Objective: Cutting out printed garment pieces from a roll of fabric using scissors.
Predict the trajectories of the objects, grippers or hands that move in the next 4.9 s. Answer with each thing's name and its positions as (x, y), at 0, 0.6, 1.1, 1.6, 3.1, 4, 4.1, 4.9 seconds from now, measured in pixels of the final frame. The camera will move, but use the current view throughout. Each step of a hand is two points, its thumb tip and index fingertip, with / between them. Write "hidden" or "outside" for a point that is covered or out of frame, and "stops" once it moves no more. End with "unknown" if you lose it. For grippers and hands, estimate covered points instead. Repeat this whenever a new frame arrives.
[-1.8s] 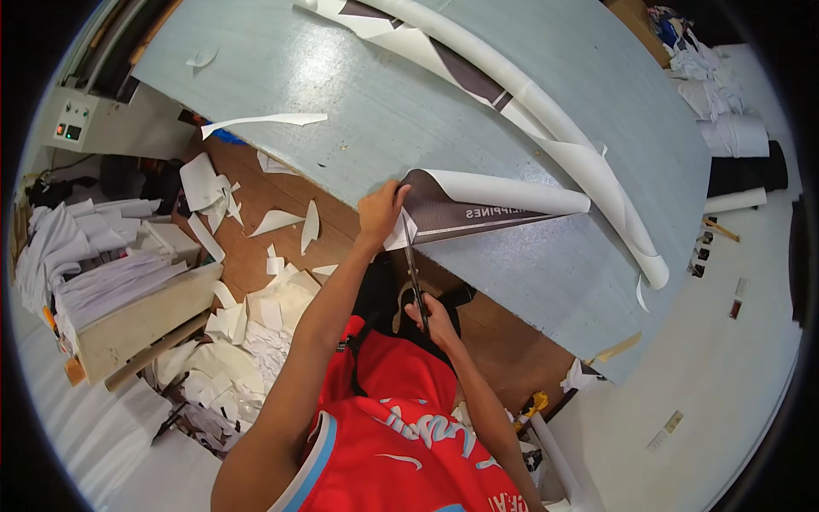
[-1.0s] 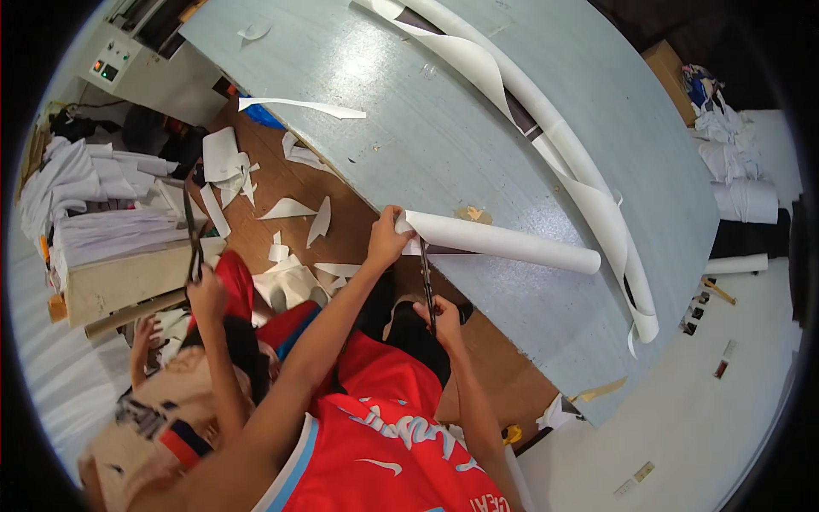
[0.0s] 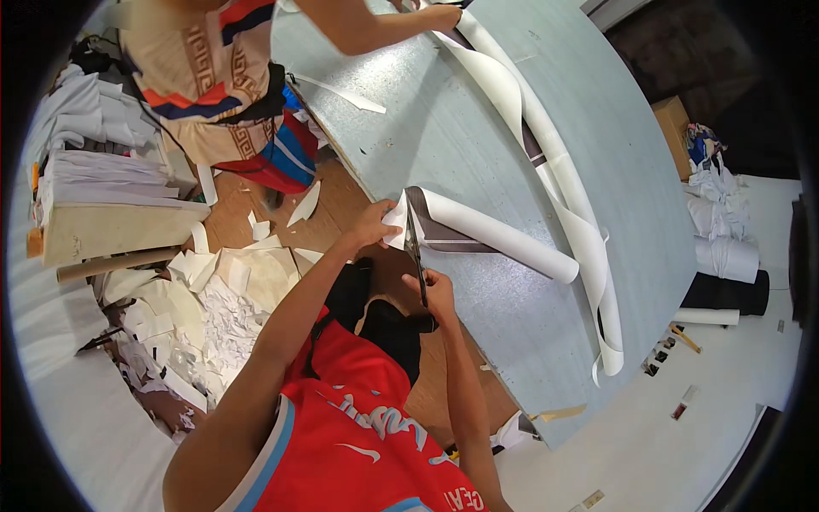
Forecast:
black-handled scissors: (418, 260) (412, 254) (489, 359) (560, 400) (562, 415) stops
printed sleeve piece with white back: (489, 234) (489, 234) (501, 237) (544, 255) outside outside outside outside
small white paper offcut: (397, 224) (378, 223) (376, 220) hidden hidden hidden hidden hidden
left hand: (400, 231)/(398, 209) (375, 226)/(367, 208) (430, 231)/(453, 206) (466, 286)/(469, 250) (405, 507)/(398, 505) outside outside outside
right hand: (404, 275)/(418, 290) (401, 277)/(414, 288) (470, 379)/(477, 385) (541, 400)/(550, 404) outside outside outside outside

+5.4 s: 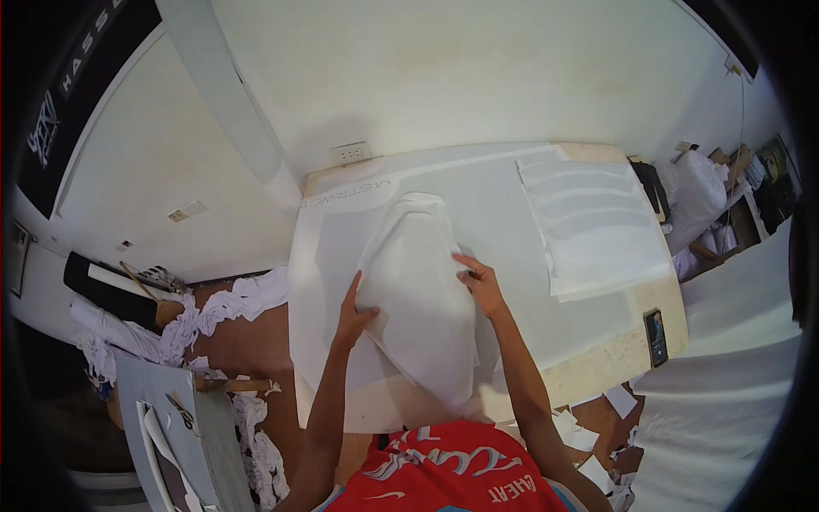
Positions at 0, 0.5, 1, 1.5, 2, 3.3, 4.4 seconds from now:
large rolled sheet printed with garment panels: (164, 461) (164, 461) (164, 461) (164, 461) (164, 461) (164, 461) (164, 482)
left hand: (380, 312)/(362, 273) (376, 291)/(360, 265) (412, 303)/(398, 275) (416, 305)/(400, 275) (410, 298)/(397, 270) (286, 461)/(270, 452) (202, 454)/(204, 460)
right hand: (461, 276)/(454, 259) (449, 273)/(453, 249) (407, 275)/(416, 248) (396, 234)/(404, 209) (414, 332)/(421, 298) (376, 331)/(379, 315) (204, 411)/(201, 398)

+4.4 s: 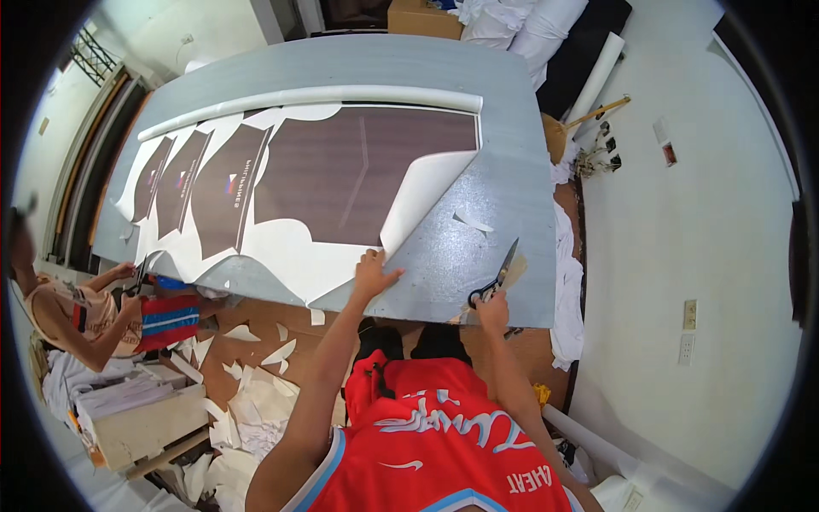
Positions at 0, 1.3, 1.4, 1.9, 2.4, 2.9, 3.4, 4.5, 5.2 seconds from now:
black-handled scissors: (500, 276) (512, 264) (512, 264) (511, 264) (503, 264) (495, 264) (471, 266) (435, 261) (412, 262)
large rolled sheet printed with garment panels: (326, 173) (392, 201) (357, 193) stops
left hand: (400, 269)/(382, 250) (481, 274)/(463, 256) (481, 278)/(463, 261) (483, 282)/(465, 266) (481, 291)/(468, 272) (483, 295)/(471, 276) (486, 296)/(474, 279) (488, 293)/(473, 275) (481, 295)/(465, 279)
right hand: (476, 299)/(494, 295) (534, 280)/(538, 272) (531, 279)/(537, 271) (526, 278)/(533, 269) (525, 278)/(532, 267) (515, 279)/(523, 270) (494, 279)/(502, 273) (453, 274)/(465, 268) (432, 273)/(444, 267)

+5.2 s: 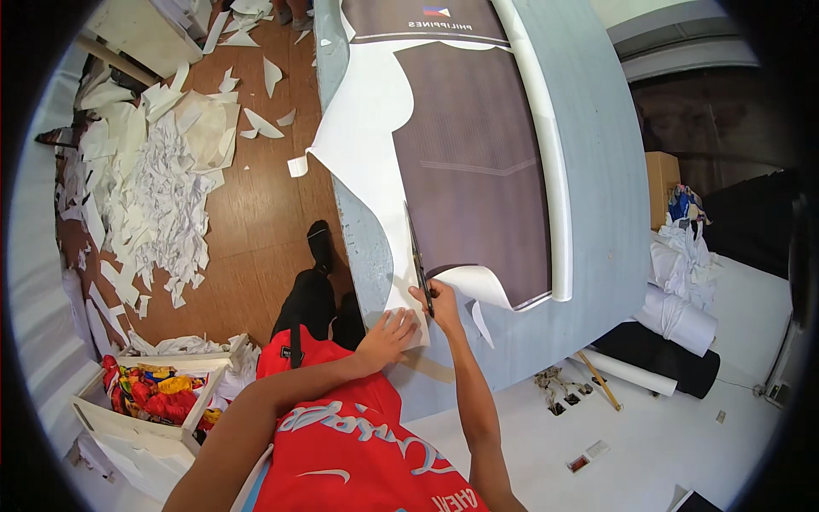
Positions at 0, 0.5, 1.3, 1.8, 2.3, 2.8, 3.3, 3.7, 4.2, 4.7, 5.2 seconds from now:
black-handled scissors: (418, 264) (407, 220) (390, 179) (387, 180) (388, 178) (395, 162) (405, 138) (406, 118) (403, 103) (399, 96) (396, 96)
left hand: (402, 346)/(415, 325) (400, 346)/(412, 325) (381, 346)/(402, 335) (359, 200)/(366, 189) unknown
right hand: (411, 287)/(421, 298) (397, 245)/(410, 259) (374, 195)/(381, 218) (369, 196)/(374, 217) (369, 195)/(374, 216) (378, 184)/(385, 204) (393, 159)/(407, 177) (394, 133)/(410, 151) (390, 115)/(404, 133) (387, 108)/(402, 127) (383, 110)/(397, 129)

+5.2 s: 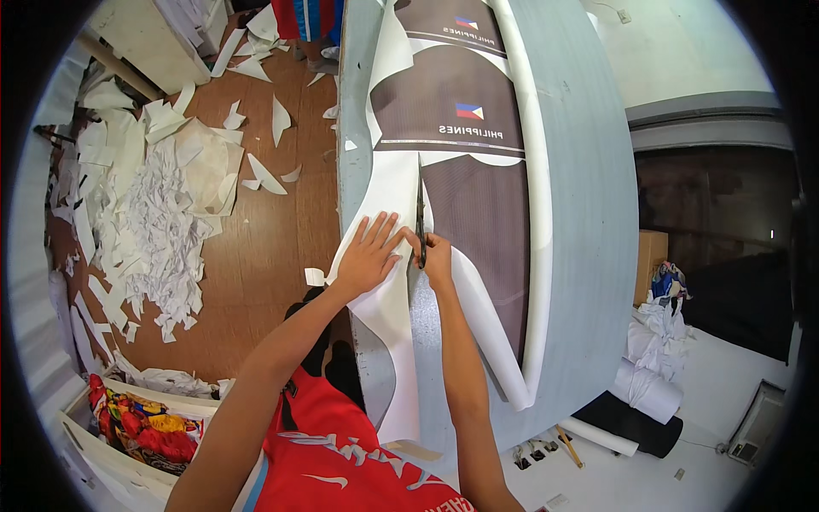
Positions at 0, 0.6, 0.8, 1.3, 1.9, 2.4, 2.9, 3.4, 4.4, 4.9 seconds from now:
black-handled scissors: (421, 215) (410, 396) (440, 422) (517, 346) (471, 397) (435, 415) (398, 427) (373, 423) (381, 425) (378, 420)
large rolled sheet printed with garment panels: (471, 224) (474, 210) (470, 211) (455, 256) (503, 268) (505, 285) (498, 287) (498, 304) (500, 297) (502, 296)
left hand: (398, 257)/(404, 228) (499, 256)/(503, 233) (488, 293)/(470, 277) (396, 347)/(411, 333) (409, 348)/(417, 345) (399, 402)/(419, 397) (411, 398)/(400, 399) (414, 409)/(409, 408) stops
right hand: (406, 230)/(417, 251) (385, 413)/(388, 424) (412, 427)/(412, 437) (501, 371)/(509, 368) (449, 403)/(452, 407) (412, 416)/(408, 419) (376, 434)/(371, 438) (357, 420)/(343, 424) (366, 424)/(355, 428) (364, 418)/(354, 423)

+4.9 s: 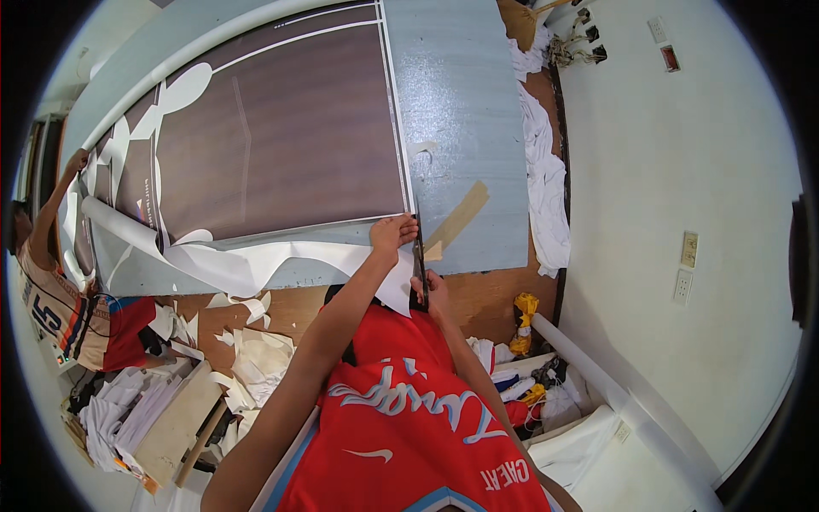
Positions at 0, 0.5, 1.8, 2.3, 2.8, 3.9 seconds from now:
black-handled scissors: (421, 259) (422, 254) (411, 199) (406, 169) (402, 133) (399, 82)
left hand: (411, 211)/(409, 216) (413, 211)/(412, 219) (403, 230)/(405, 234) (409, 232)/(406, 241) (410, 239)/(407, 247) (409, 250)/(407, 257)
right hand: (409, 278)/(420, 287) (408, 273)/(418, 280) (402, 218)/(408, 233) (396, 185)/(406, 204) (392, 149)/(402, 168) (383, 92)/(400, 110)

